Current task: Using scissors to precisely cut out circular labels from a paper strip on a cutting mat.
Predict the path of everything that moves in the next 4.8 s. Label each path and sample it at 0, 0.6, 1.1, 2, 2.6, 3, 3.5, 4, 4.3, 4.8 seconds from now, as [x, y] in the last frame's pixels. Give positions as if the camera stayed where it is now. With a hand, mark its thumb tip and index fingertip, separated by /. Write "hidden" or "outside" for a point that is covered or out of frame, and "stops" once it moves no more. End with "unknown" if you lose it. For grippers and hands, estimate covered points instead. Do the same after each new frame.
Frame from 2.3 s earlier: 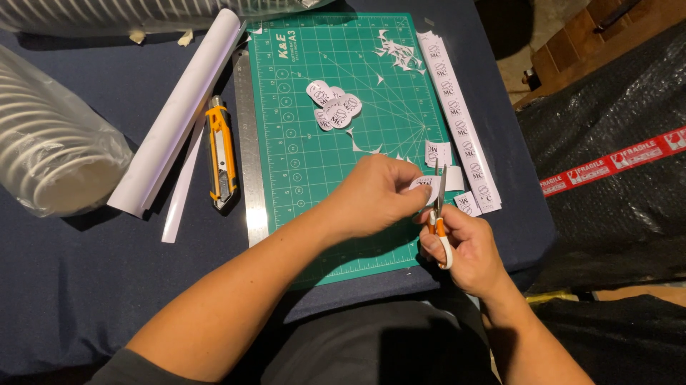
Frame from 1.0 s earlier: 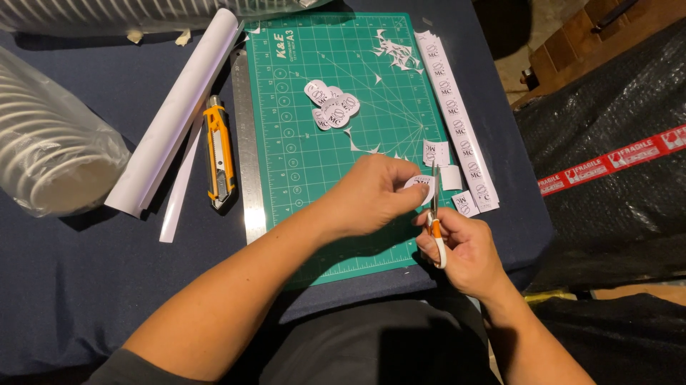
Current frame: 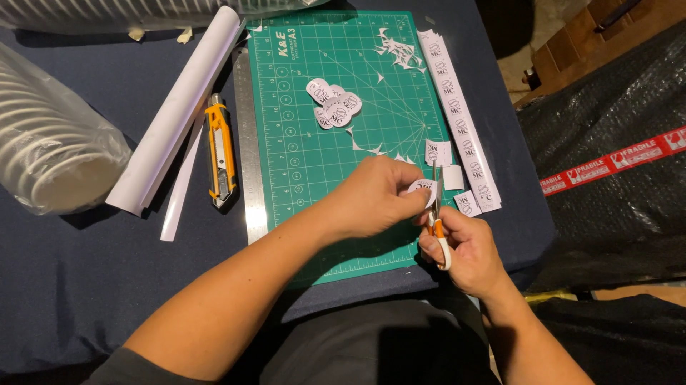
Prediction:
left hand: [425, 196]/[423, 212] [424, 200]/[420, 217] [426, 199]/[422, 216] [426, 189]/[425, 204] [431, 190]/[428, 206] [430, 190]/[429, 208] [425, 191]/[421, 206] [428, 197]/[423, 211] [427, 202]/[418, 217] [423, 206]/[405, 218]

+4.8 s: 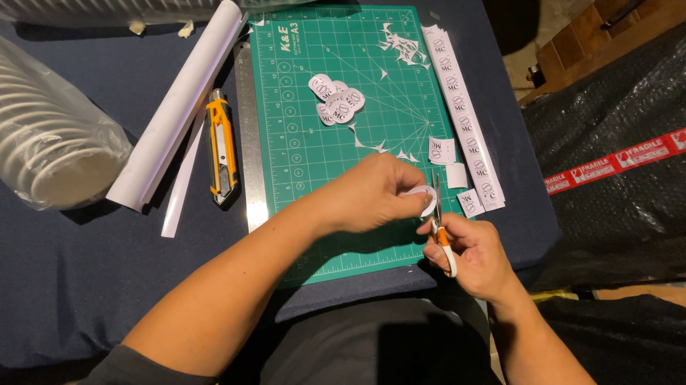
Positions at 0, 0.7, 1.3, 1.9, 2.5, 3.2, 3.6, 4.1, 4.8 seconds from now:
orange and white scissors: [441, 230] [439, 232] [438, 233] [460, 211] [471, 213] [476, 210] [481, 205] [489, 194] [479, 172]
round white paper label: [423, 200] [421, 204] [419, 205] [423, 179] [378, 141] [336, 106] stops
square white paper label with MC logo: [442, 150] [442, 150] [442, 150] [442, 150] [442, 150] [436, 152] [446, 156] [442, 203] [429, 176]
left hand: [426, 205]/[408, 217] [426, 209]/[407, 223] [418, 209]/[400, 220] [420, 177]/[410, 199] [345, 74]/[321, 74] [428, 142]/[422, 140] [437, 140]/[436, 147] [433, 202]/[441, 201] [426, 180]/[429, 171]
right hand: [424, 246]/[422, 235] [423, 247]/[420, 241] [423, 252]/[420, 243] [448, 226]/[433, 217] [462, 227]/[441, 217] [467, 225]/[447, 212] [466, 216]/[454, 201] [453, 197]/[465, 185] [435, 176]/[455, 161]

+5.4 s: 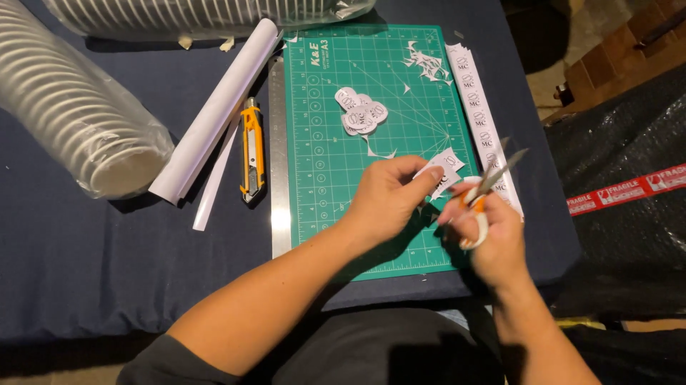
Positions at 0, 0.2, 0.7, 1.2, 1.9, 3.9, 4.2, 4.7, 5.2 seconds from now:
orange and white scissors: [478, 195] [448, 222] [456, 216] [456, 219] [457, 222] [475, 214] [473, 214] [454, 218] [452, 226]
square white paper label with MC logo: [437, 176] [444, 180] [443, 191] [442, 191] [444, 193] [475, 186] [473, 184] [456, 188] [447, 193]
left hand: [434, 173]/[437, 183] [439, 175]/[444, 185] [447, 189]/[449, 191] [446, 189]/[450, 194] [449, 190]/[453, 195] [407, 381]/[389, 375] [448, 232]/[444, 232] [456, 179]/[457, 193] [449, 189]/[446, 204]
right hand: [447, 211]/[451, 193] [421, 236]/[425, 227] [432, 230]/[436, 223] [433, 233]/[438, 229] [433, 233]/[441, 234] [449, 224]/[446, 213] [447, 220]/[446, 212] [429, 223]/[436, 220] [424, 238]/[431, 235]

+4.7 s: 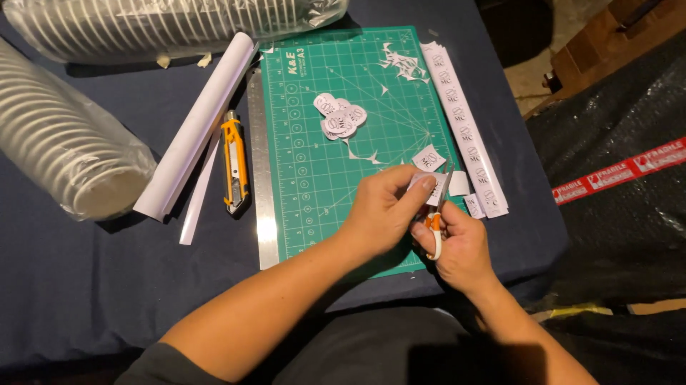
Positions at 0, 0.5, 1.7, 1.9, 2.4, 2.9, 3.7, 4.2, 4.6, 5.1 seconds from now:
orange and white scissors: [436, 216] [434, 224] [433, 225] [434, 225] [435, 228] [437, 229] [436, 231] [438, 234] [437, 235] [433, 234]
square white paper label with MC logo: [428, 188] [420, 194] [420, 196] [420, 196] [418, 198] [419, 202] [417, 201] [416, 208] [415, 207] [410, 205]
left hand: [430, 179]/[433, 192] [424, 189]/[422, 204] [422, 188]/[421, 208] [423, 189]/[421, 208] [425, 191]/[419, 214] [426, 196]/[421, 215] [425, 196]/[421, 215] [425, 205]/[417, 223] [420, 206]/[414, 221] [423, 202]/[412, 218]
right hand: [412, 222]/[418, 219] [408, 238]/[415, 235] [407, 234]/[416, 236] [407, 234]/[418, 237] [411, 238]/[421, 242] [412, 237]/[422, 239] [413, 239]/[421, 241] [414, 245]/[422, 245] [414, 247]/[422, 246] [409, 249]/[419, 249]

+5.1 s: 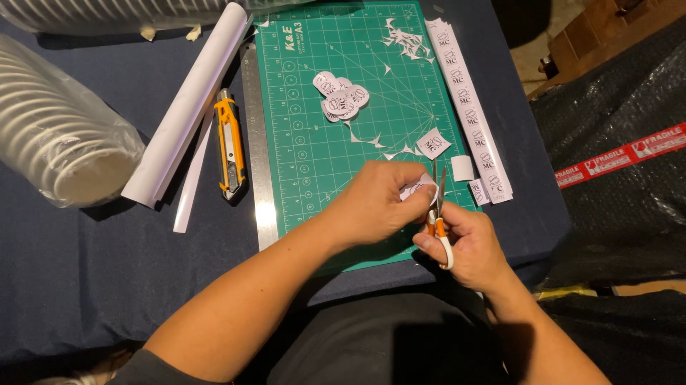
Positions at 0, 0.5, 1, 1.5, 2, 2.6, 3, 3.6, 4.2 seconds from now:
square white paper label with MC logo: [419, 191] [419, 192] [422, 187] [428, 179] [433, 181] [433, 182] [433, 182] [433, 182] [431, 188]

